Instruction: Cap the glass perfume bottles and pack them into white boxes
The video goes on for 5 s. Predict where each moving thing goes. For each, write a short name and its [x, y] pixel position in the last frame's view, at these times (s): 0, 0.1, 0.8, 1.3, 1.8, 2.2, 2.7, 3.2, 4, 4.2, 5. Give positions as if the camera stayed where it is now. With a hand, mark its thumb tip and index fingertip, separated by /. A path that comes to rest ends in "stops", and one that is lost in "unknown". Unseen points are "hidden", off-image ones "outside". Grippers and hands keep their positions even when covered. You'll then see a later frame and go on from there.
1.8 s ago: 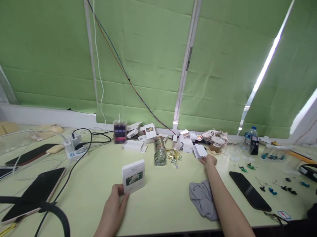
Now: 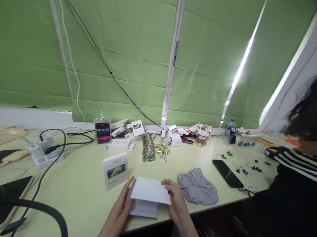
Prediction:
white perfume box with flower picture: [116, 170] [116, 170] [116, 170] [116, 170] [116, 170] [116, 170] [116, 170] [116, 170] [133, 180] [135, 181] [128, 187]
white folded cardboard insert: [148, 196] [147, 196] [147, 195] [147, 198] [145, 200] [141, 195] [146, 194] [152, 190] [152, 177] [151, 173] [161, 169]
left hand: [131, 194]/[132, 178] [132, 197]/[131, 178] [143, 213]/[132, 178] [143, 220]/[133, 180] [143, 216]/[135, 186] [132, 206]/[129, 185] [130, 207]/[138, 183] [107, 181]/[91, 172] [132, 191]/[128, 160] [134, 186]/[130, 158] [136, 189]/[127, 168]
right hand: [165, 186]/[164, 185] [162, 185]/[162, 184] [160, 183]/[160, 177] [160, 186]/[160, 178] [159, 188]/[159, 179] [162, 200]/[164, 171] [132, 218]/[142, 183] [144, 202]/[151, 181] [148, 189]/[149, 176] [149, 185]/[148, 177] [152, 176]/[154, 174]

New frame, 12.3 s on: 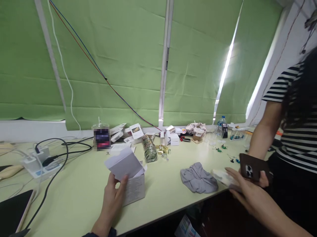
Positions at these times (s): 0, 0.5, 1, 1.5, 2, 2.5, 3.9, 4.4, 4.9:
white perfume box with flower picture: [133, 188] [133, 191] [133, 190] [134, 189] [134, 187] [132, 181] [132, 176] [133, 177] [127, 176]
white folded cardboard insert: [123, 164] [125, 170] [128, 171] [131, 175] [133, 177] [132, 176] [132, 174] [132, 172] [126, 170]
white soft tissue pack: [224, 178] [212, 172] hidden hidden hidden hidden hidden hidden hidden
left hand: [126, 175]/[123, 172] [126, 179]/[123, 174] [128, 181]/[123, 175] [126, 183]/[119, 172] [132, 182]/[125, 182] [123, 180]/[123, 178] [131, 178]/[122, 171] [126, 176]/[123, 174] [123, 176]/[122, 173]
right hand: [232, 195]/[224, 179] [161, 177]/[158, 163] [137, 173]/[132, 154] [140, 174]/[134, 163] [139, 182]/[139, 181] [140, 178]/[139, 177] [167, 151]/[166, 153] [165, 152]/[164, 153] [165, 157]/[164, 154]

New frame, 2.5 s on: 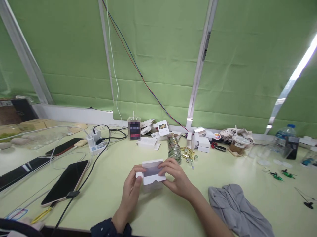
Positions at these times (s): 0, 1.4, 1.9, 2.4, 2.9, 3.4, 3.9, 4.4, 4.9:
white perfume box with flower picture: [153, 179] [154, 173] [154, 175] [149, 172] [148, 161] [146, 157] stops
white folded cardboard insert: [154, 174] [154, 170] [154, 169] [148, 164] [147, 154] stops
small spray pump with tube: hidden hidden hidden hidden hidden [193, 160] [192, 154] [178, 147] [182, 149]
left hand: [144, 176]/[145, 172] [152, 174]/[145, 164] [148, 172]/[145, 168] [145, 171]/[145, 167] [143, 161]/[144, 152] [146, 160]/[135, 143] [150, 165]/[128, 145] [149, 164]/[131, 146] [148, 163]/[135, 149]
right hand: [160, 179]/[159, 178] [194, 154]/[192, 156] [191, 155]/[189, 156] [190, 161]/[189, 156] [190, 167]/[190, 157] [193, 167]/[193, 160] [192, 155]/[192, 155] [178, 149]/[176, 147] [182, 150]/[180, 150]

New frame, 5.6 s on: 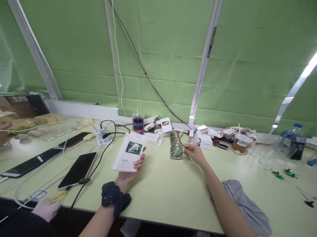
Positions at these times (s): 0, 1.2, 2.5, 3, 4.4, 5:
white perfume box with flower picture: [130, 153] [129, 152] [147, 150] [149, 155] [152, 149] [152, 149]
small spray pump with tube: [183, 146] [180, 144] [177, 144] [178, 144] [175, 148] [174, 149]
left hand: [136, 154]/[143, 146] [136, 157]/[142, 149] [147, 153]/[143, 151] [155, 160]/[149, 152] [176, 157]/[174, 150] [175, 157]/[176, 151]
right hand: [183, 149]/[183, 148] [180, 145]/[180, 145] [178, 146]/[176, 145] [178, 145]/[177, 145] [175, 149]/[175, 148] [174, 150]/[176, 149]

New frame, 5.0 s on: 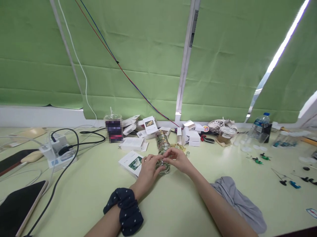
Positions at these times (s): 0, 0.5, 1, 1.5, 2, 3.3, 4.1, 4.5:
right hand: [162, 159]/[165, 158] [165, 152]/[164, 155] [163, 159]/[163, 155] [160, 161]/[164, 156] [169, 148]/[171, 149] [163, 160]/[160, 158] [163, 160]/[160, 159] [167, 157]/[164, 148]

